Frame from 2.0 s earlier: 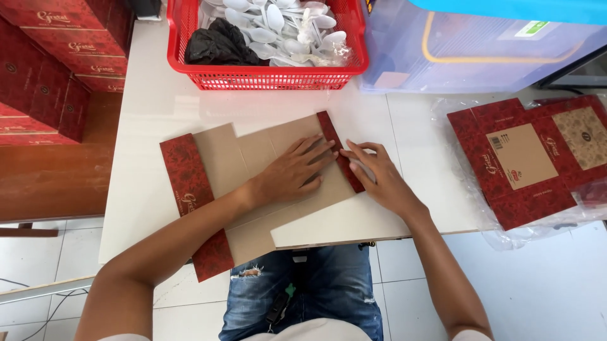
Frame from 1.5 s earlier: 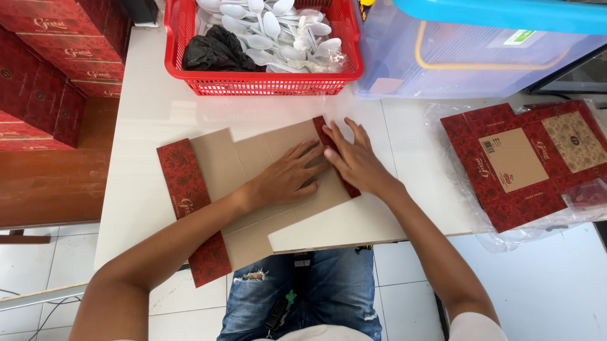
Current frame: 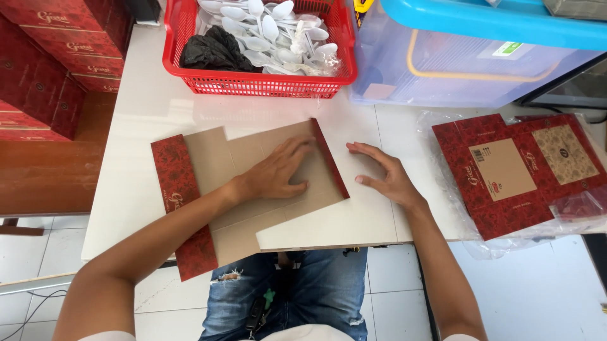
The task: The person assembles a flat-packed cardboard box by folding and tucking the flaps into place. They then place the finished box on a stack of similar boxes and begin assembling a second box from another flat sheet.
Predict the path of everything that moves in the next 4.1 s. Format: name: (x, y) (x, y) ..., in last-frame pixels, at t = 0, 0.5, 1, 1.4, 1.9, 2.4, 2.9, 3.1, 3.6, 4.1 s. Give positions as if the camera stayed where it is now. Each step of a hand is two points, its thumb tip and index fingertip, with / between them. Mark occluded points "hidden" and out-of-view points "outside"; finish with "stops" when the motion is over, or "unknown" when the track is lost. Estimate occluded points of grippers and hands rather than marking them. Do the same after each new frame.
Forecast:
red and brown flat cardboard box: (247, 192) (266, 207) (307, 223) (322, 209) (275, 240) (304, 204) (308, 197) (309, 199) (301, 199) (305, 205)
left hand: (309, 183)/(317, 152) (346, 286)/(361, 249) (197, 233)/(217, 215) (212, 155)/(218, 153) (280, 162)/(271, 131) (284, 145)/(265, 123) (276, 145)/(262, 120) (267, 134)/(260, 120) (264, 129)/(260, 116) (263, 130)/(259, 117)
right hand: (354, 180)/(352, 144) (418, 148)/(400, 146) (351, 209)/(348, 196) (390, 239)/(390, 216) (330, 199)/(321, 192) (284, 121)/(288, 106) (270, 122)/(275, 103) (272, 120)/(275, 100) (277, 124)/(266, 95) (266, 130)/(256, 105)

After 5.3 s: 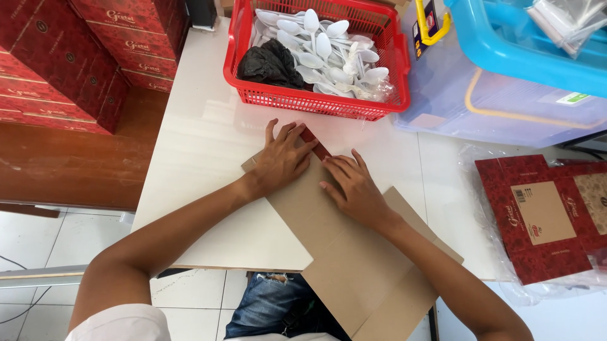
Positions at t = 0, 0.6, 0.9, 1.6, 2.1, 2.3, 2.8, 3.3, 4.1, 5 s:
red and brown flat cardboard box: (349, 242) (348, 241) (353, 239) (349, 206) (349, 203) (348, 206) (347, 207) (347, 210) (343, 214) (327, 191)
left hand: (309, 156)/(315, 144) (310, 157)/(319, 145) (309, 161)/(327, 153) (315, 175)/(323, 163) (324, 176)/(329, 161) (326, 178)/(329, 165) (326, 174)/(330, 164) (325, 179)/(338, 167) (334, 190)/(344, 172) (323, 180)/(321, 169)
right hand: (321, 183)/(322, 163) (323, 174)/(324, 145) (336, 206)/(343, 159) (388, 174)/(408, 135) (360, 171)/(362, 149) (362, 164)/(359, 150) (354, 172)/(359, 156) (348, 189)/(350, 177) (359, 205)/(350, 179) (377, 169)/(396, 137)

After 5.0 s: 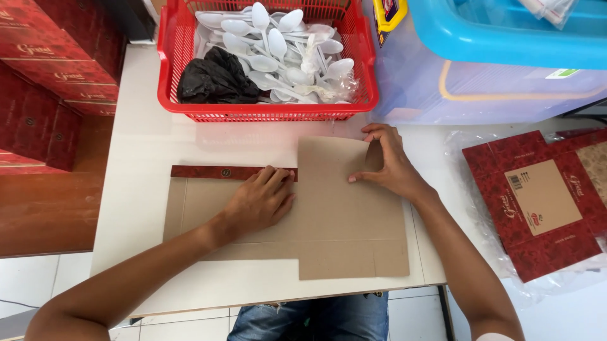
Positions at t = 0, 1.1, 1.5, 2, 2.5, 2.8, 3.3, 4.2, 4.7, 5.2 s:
red and brown flat cardboard box: (296, 210) (298, 219) (296, 219) (279, 219) (279, 215) (278, 219) (273, 222) (275, 224) (287, 249) (286, 248)
left hand: (291, 198)/(289, 185) (316, 203)/(321, 181) (323, 209)/(332, 183) (324, 210)/(324, 182) (333, 208)/(340, 183) (334, 208)/(345, 180) (333, 212)/(354, 184) (352, 220)/(358, 186) (324, 166)/(310, 154) (343, 188)/(348, 159)
right hand: (347, 179)/(364, 141) (327, 227)/(323, 182) (356, 213)/(357, 166) (381, 186)/(375, 161) (364, 170)/(383, 132) (371, 157)/(376, 130) (359, 208)/(359, 187) (348, 213)/(370, 178) (341, 252)/(345, 212) (381, 220)/(392, 192)

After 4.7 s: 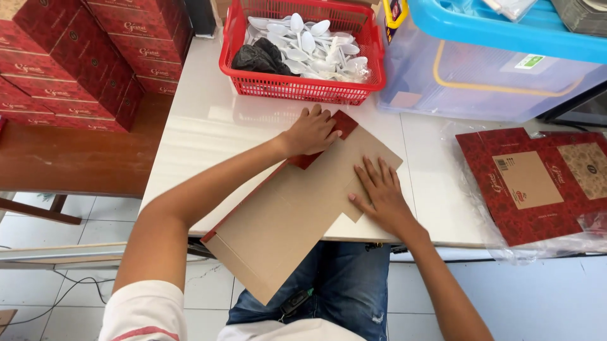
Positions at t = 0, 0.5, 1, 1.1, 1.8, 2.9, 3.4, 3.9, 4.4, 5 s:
red and brown flat cardboard box: (302, 199) (302, 194) (306, 192) (307, 193) (300, 189) (300, 192) (299, 191) (294, 186) (297, 190) (298, 192)
left hand: (338, 133)/(328, 126) (354, 147)/(359, 128) (367, 172)/(359, 127) (366, 173)/(359, 127) (365, 172)/(364, 140) (364, 171)/(364, 140) (352, 155)/(362, 142) (357, 157)/(362, 143) (354, 149)/(361, 137) (353, 152)/(362, 140)
right hand: (348, 196)/(354, 167) (383, 171)/(393, 153) (400, 169)/(405, 154) (401, 162)/(403, 150) (369, 150)/(374, 146) (376, 150)/(383, 140) (381, 172)/(388, 172) (383, 173)/(386, 162) (350, 169)/(351, 158) (362, 160)/(372, 157)

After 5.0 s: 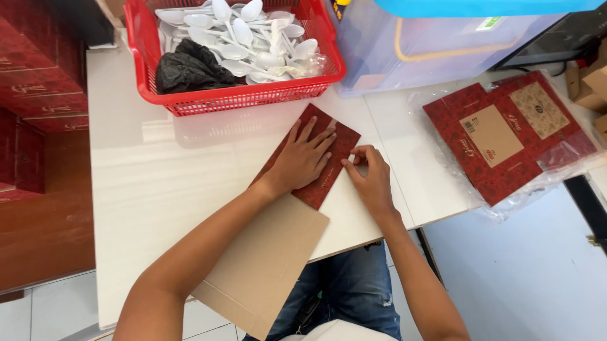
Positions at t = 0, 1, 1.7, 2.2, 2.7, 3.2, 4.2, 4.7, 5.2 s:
red and brown flat cardboard box: (282, 213) (285, 209) (288, 207) (288, 203) (289, 203) (284, 206) (285, 199) stops
left hand: (329, 153)/(334, 137) (336, 152)/(340, 132) (331, 179)/(340, 154) (334, 182)/(338, 149) (333, 181)/(338, 148) (307, 234)/(336, 156) (309, 218)/(338, 168) (309, 215)/(339, 169) (313, 214)/(339, 168)
right hand: (342, 161)/(352, 155) (326, 204)/(331, 196) (327, 225)/(341, 208) (323, 224)/(331, 200) (324, 226)/(321, 213) (322, 224)/(319, 213) (306, 209)/(312, 202) (322, 197)/(327, 201) (312, 219)/(317, 220)

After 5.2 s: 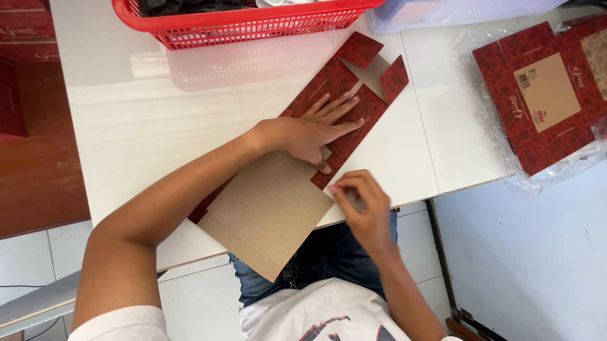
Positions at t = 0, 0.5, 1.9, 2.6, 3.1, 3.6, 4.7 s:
red and brown flat cardboard box: (299, 161) (317, 167) (374, 178) (248, 152) (249, 155) (248, 157) (251, 153)
left hand: (327, 178)/(361, 126) (344, 182)/(382, 160) (394, 177)/(392, 157) (292, 110)/(293, 86) (301, 101)/(309, 102) (312, 136)/(315, 121) (346, 137)/(349, 116)
right hand: (328, 186)/(334, 188) (336, 248)/(343, 226) (457, 179)/(444, 148) (350, 99)/(346, 90) (348, 100)/(352, 98) (345, 134)/(339, 110) (386, 116)/(376, 83)

